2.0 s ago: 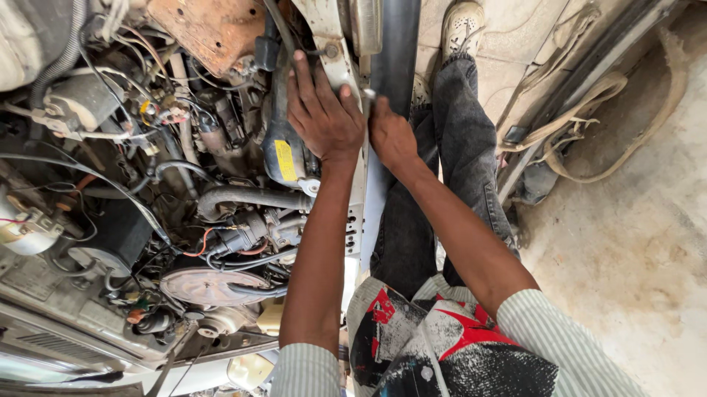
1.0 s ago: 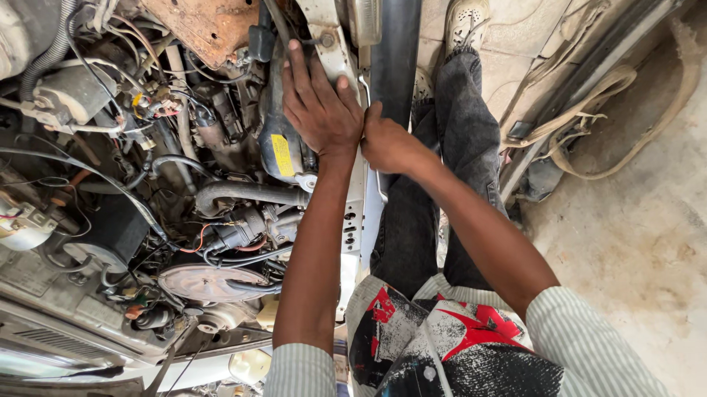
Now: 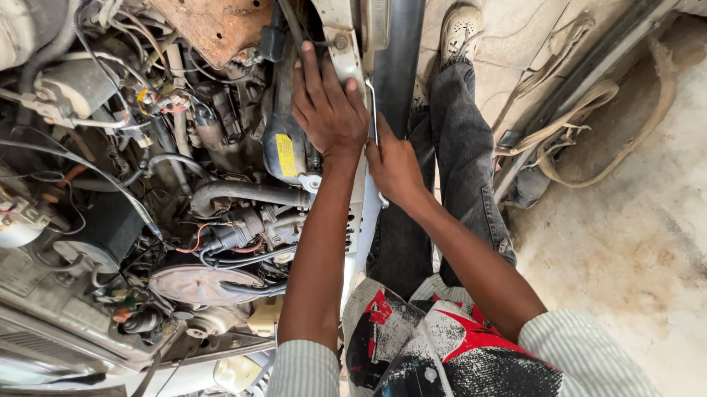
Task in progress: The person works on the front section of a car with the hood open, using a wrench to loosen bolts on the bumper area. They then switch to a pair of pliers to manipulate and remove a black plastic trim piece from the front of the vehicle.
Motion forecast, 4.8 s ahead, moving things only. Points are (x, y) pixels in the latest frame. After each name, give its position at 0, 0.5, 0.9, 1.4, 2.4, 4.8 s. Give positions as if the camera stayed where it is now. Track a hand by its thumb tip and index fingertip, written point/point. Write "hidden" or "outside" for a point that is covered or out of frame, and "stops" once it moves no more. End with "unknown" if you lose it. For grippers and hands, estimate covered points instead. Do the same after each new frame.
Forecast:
silver ring spanner: (376, 141) (375, 139) (383, 134) (386, 128) (400, 139) hidden
left hand: (347, 78)/(324, 58) (344, 77)/(327, 58) (344, 80)/(325, 59) (345, 80)/(325, 59) (347, 75)/(326, 55) (368, 51)/(346, 30)
right hand: (371, 140)/(377, 107) (369, 145)/(374, 115) (373, 150)/(383, 117) (382, 141)/(390, 112) (390, 135)/(380, 117) unknown

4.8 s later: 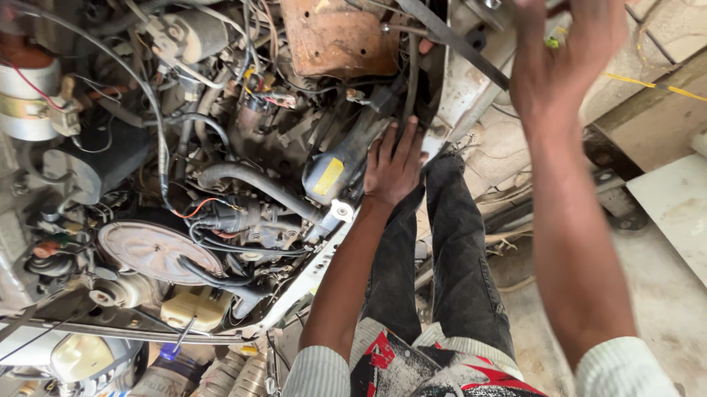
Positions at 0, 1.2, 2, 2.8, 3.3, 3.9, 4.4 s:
left hand: (425, 151)/(418, 130) (365, 271)/(360, 262) (360, 344)/(358, 335) (346, 368)/(345, 359) (350, 375)/(353, 365) (302, 369)/(305, 360) (294, 360)/(296, 352)

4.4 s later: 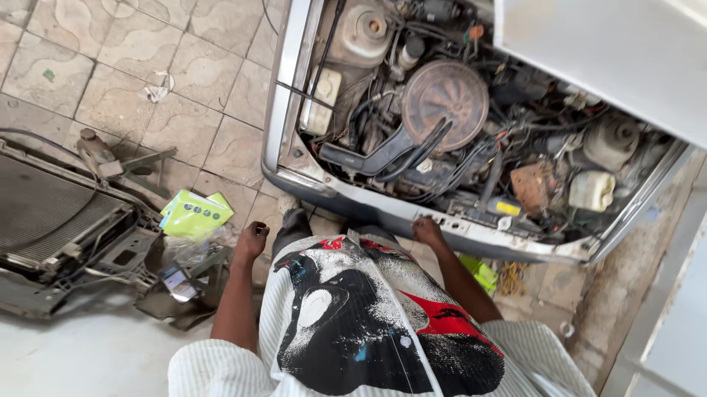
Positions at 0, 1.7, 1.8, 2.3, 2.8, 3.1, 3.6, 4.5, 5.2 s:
dark T-handle socket wrench: (314, 84) hidden (419, 117) (388, 242) (368, 234) (355, 225) (354, 224) (349, 192) (356, 192)
left hand: (270, 223)/(265, 220) (226, 282)/(223, 280) (230, 261)/(228, 257) (361, 230)/(368, 204) (358, 222)/(362, 214) (352, 213)/(357, 204) (349, 215)/(353, 207) (349, 196)/(348, 196) (347, 195)/(353, 194)

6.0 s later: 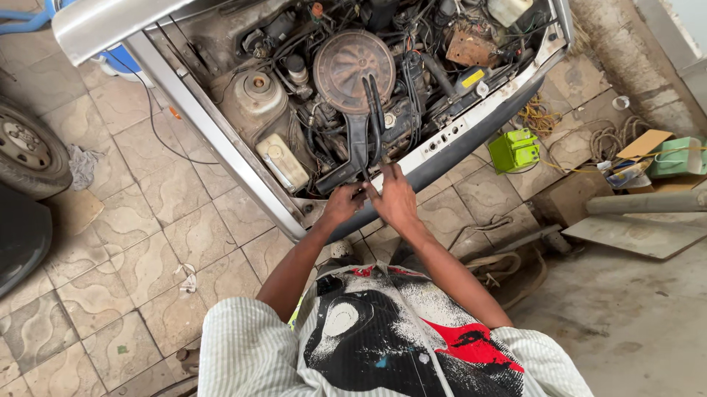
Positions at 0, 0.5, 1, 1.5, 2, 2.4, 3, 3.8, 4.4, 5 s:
dark T-handle socket wrench: (366, 185) (367, 184) (367, 183) (366, 188) (363, 188) (366, 188) (367, 194) (356, 196) (360, 187) (364, 188)
right hand: (373, 190)/(378, 175) (375, 191)/(379, 170) (374, 190)/(379, 171) (383, 193)/(369, 184) (377, 194)/(363, 185) (379, 197)/(366, 180) (378, 197)/(366, 187) (361, 190)/(372, 173) (366, 197)/(368, 178) (372, 195)/(365, 183)

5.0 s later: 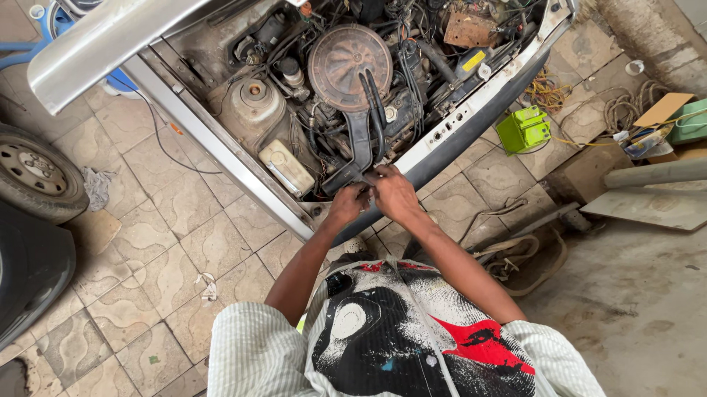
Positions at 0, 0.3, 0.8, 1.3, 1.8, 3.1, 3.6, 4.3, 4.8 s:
dark T-handle socket wrench: (367, 185) (366, 181) (359, 192) (366, 201) (470, 191) (584, 66) (564, 42) (561, 16) (553, 23)
left hand: (367, 194)/(369, 192) (364, 195)/(368, 189) (368, 199)/(369, 200) (377, 207)/(376, 206) (470, 205)/(471, 197) (576, 95)/(563, 87) (573, 72)/(557, 47) (550, 34)/(547, 24) (554, 28)/(555, 15)
right hand: (375, 192)/(368, 180) (372, 191)/(376, 171) (372, 195)/(368, 174) (382, 208)/(377, 200) (488, 210)/(486, 204) (614, 63)/(609, 59) (593, 40)/(589, 37) (577, 21)/outside (575, 10)/outside

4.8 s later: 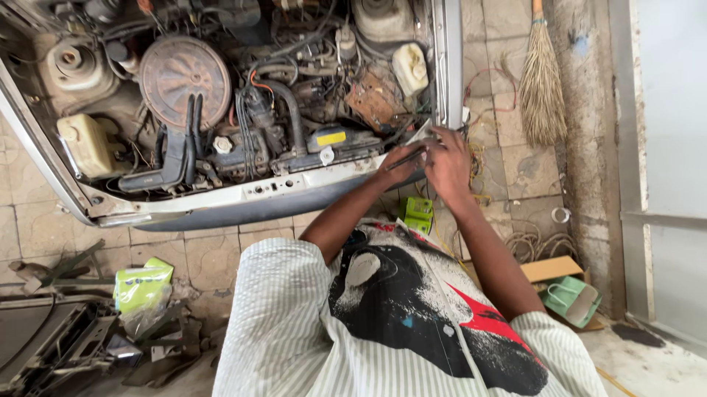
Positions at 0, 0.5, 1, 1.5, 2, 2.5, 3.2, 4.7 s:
dark T-handle socket wrench: (413, 154) (425, 150) (433, 155) (435, 151) (437, 159) (441, 159) (426, 150) (233, 230)
left hand: (423, 158)/(430, 145) (430, 162)/(431, 155) (433, 164)/(434, 157) (432, 162)/(431, 156) (433, 165)/(436, 157) (437, 163)/(436, 158) (437, 157)/(435, 151) (141, 217)/(132, 203)
right hand: (425, 156)/(423, 139) (432, 159)/(430, 134) (433, 159)/(433, 151) (434, 159)/(441, 143) (430, 163)/(438, 157) (453, 161)/(447, 148) (443, 163)/(431, 147) (246, 227)/(244, 227)

